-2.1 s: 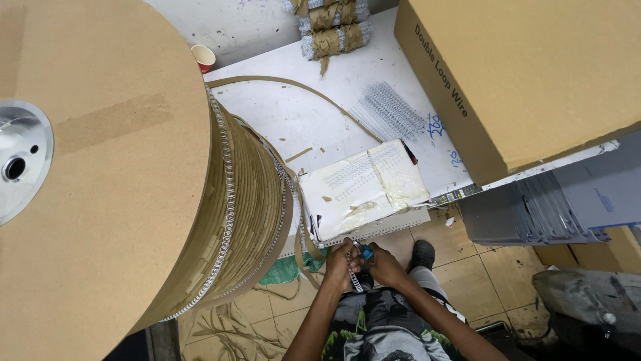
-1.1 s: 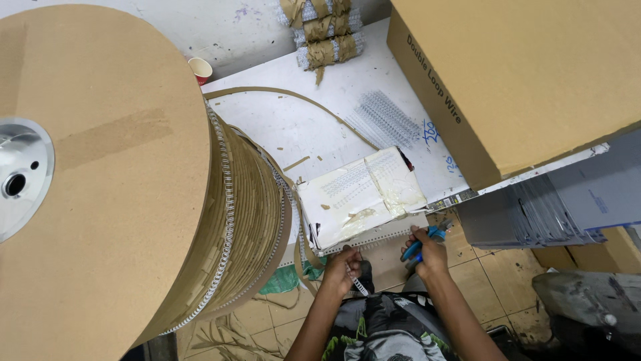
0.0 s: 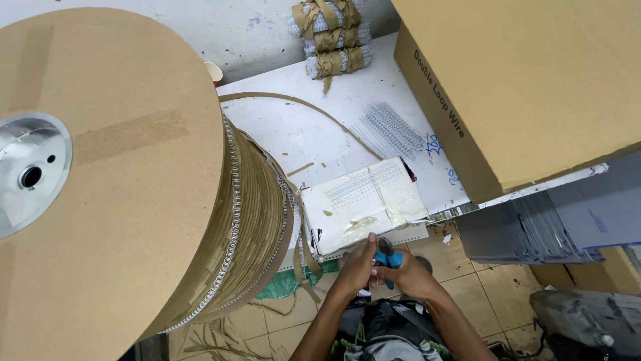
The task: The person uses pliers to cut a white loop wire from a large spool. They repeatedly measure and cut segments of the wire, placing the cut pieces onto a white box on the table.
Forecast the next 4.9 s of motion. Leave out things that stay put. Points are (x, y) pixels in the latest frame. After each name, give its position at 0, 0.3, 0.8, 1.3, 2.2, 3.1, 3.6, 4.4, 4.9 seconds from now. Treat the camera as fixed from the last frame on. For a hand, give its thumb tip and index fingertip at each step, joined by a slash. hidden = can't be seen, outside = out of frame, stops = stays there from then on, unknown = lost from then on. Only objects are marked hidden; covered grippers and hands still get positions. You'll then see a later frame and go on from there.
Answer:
blue-handled cutting pliers: (388, 257) (422, 249) (423, 248) (427, 246) (366, 269) (437, 239) (410, 220) (431, 245) (430, 247)
long white loop wire strand: (372, 281) (378, 266) (368, 250) (372, 248) (354, 288) (349, 299) (350, 284) (369, 260) (368, 250)
short white loop wire piece: hidden hidden hidden hidden hidden (383, 245) (359, 200) stops
left hand: (373, 236)/(376, 236) (381, 287)/(375, 288) (350, 261)/(341, 275) (350, 252)/(340, 270) (355, 251)/(353, 260) (352, 255)/(355, 254) (344, 224)/(353, 219) (354, 277)/(350, 274) (349, 255)/(340, 270)
right hand: (370, 270)/(374, 276) (404, 240)/(407, 241) (407, 242)/(411, 243) (409, 237)/(419, 244) (359, 275)/(366, 281) (416, 233)/(421, 235) (388, 220)/(388, 211) (414, 237)/(424, 242) (413, 239)/(424, 246)

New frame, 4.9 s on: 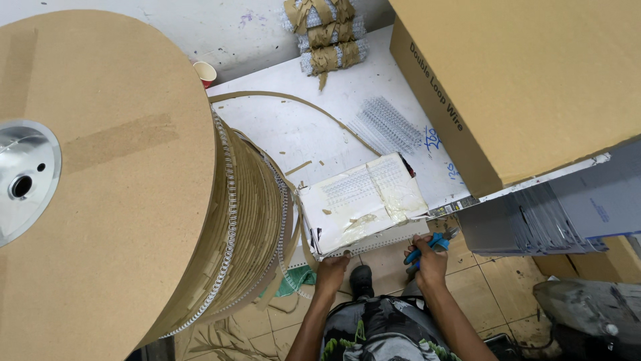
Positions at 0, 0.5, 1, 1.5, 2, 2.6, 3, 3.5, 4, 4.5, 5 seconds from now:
blue-handled cutting pliers: (432, 244) (369, 266) (365, 266) (428, 251) (439, 246) (413, 220) (424, 245) (431, 239) (414, 249) (405, 255) (372, 271)
long white loop wire strand: (369, 248) (341, 259) (351, 283) (351, 282) (310, 290) (313, 278) (381, 257) (370, 249) (368, 247) (365, 249) (353, 253)
short white loop wire piece: hidden hidden hidden (383, 245) (388, 254) (359, 202) (359, 202) (359, 202) (359, 202) hidden hidden
left hand: (350, 254)/(341, 270) (348, 250)/(340, 272) (355, 252)/(361, 262) (357, 249)/(357, 258) (364, 264)/(367, 261) (350, 225)/(359, 219) (377, 266)/(371, 270) (344, 263)/(350, 253) stops
right hand: (414, 235)/(425, 243) (365, 276)/(369, 271) (362, 274)/(368, 279) (420, 238)/(411, 244) (422, 238)/(422, 238) (389, 225)/(387, 217) (408, 241)/(411, 243) (413, 234)/(424, 240) (398, 246)/(398, 255) (390, 253)/(390, 244) (366, 280)/(367, 269)

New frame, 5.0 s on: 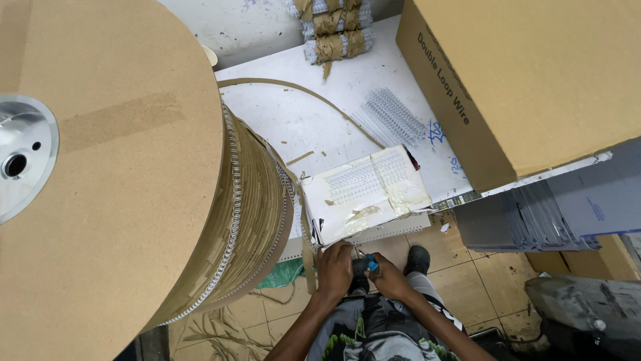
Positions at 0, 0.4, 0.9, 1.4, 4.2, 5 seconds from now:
blue-handled cutting pliers: (371, 263) (366, 259) (364, 266) (430, 240) (446, 176) (434, 197)
long white loop wire strand: (353, 244) (351, 244) (352, 242) (316, 262) (316, 262) (281, 205)
left hand: (348, 255)/(353, 247) (350, 253)/(353, 243) (350, 260)/(359, 242) (358, 239)/(368, 245) (332, 203)/(336, 198) (283, 296)/(277, 271)
right hand: (365, 271)/(365, 260) (361, 267)/(362, 261) (356, 275)/(364, 278) (418, 227)/(417, 231) (437, 189)/(442, 186) (299, 209)/(289, 211)

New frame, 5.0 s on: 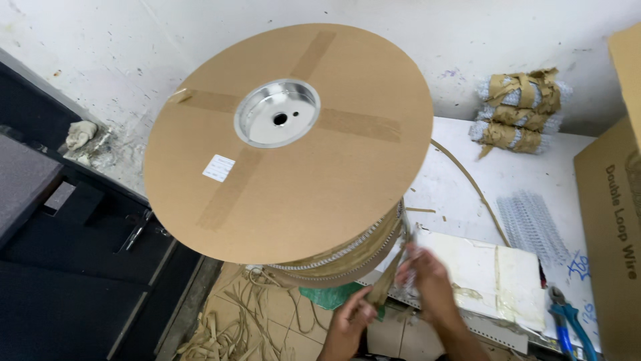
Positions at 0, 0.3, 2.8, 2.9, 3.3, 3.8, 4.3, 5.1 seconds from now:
long white loop wire strand: (406, 236) (292, 277) (209, 233) (204, 232) (164, 272) (204, 237) (205, 207) (187, 205)
left hand: (366, 307)/(369, 285) (262, 271)/(272, 272) (206, 254)/(202, 246) (205, 252)/(200, 244) (195, 220)/(216, 219) (239, 198)/(244, 202) (233, 193)/(233, 195) (205, 185)/(204, 195)
right hand: (418, 248)/(405, 245) (460, 62)/(449, 56) unknown

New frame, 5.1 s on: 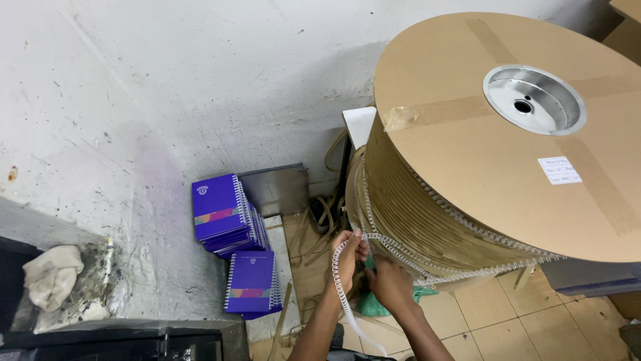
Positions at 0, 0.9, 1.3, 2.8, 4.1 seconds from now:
long white loop wire strand: (338, 269) (349, 253) (356, 255) (371, 242) (426, 273)
left hand: (359, 231)/(361, 243) (363, 224)/(380, 230) (377, 233)/(381, 232) (385, 239)/(395, 240) (371, 223)/(398, 242)
right hand: (367, 270)/(373, 262) (387, 254)/(392, 239) (384, 247)/(386, 241) (404, 267)/(395, 239) unknown

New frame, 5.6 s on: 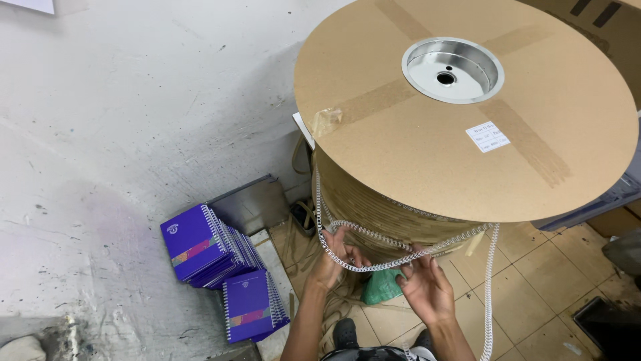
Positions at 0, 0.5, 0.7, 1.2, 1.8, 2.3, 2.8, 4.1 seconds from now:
long white loop wire strand: (386, 241) (486, 267) (514, 281) (557, 303) (603, 287) (608, 203) (601, 209) (584, 184)
left hand: (323, 233)/(357, 227) (314, 231)/(353, 221) (317, 228)/(355, 223) (366, 272)/(371, 275) (592, 278)/(588, 283) (610, 211)/(592, 216) (576, 245)/(541, 243) (571, 199)/(575, 209)
right hand: (433, 261)/(421, 251) (638, 311)/(625, 295) outside/(627, 330) (581, 348)/(556, 356) (638, 316)/(637, 319) (630, 226)/(626, 230) outside (631, 181)/(620, 192)

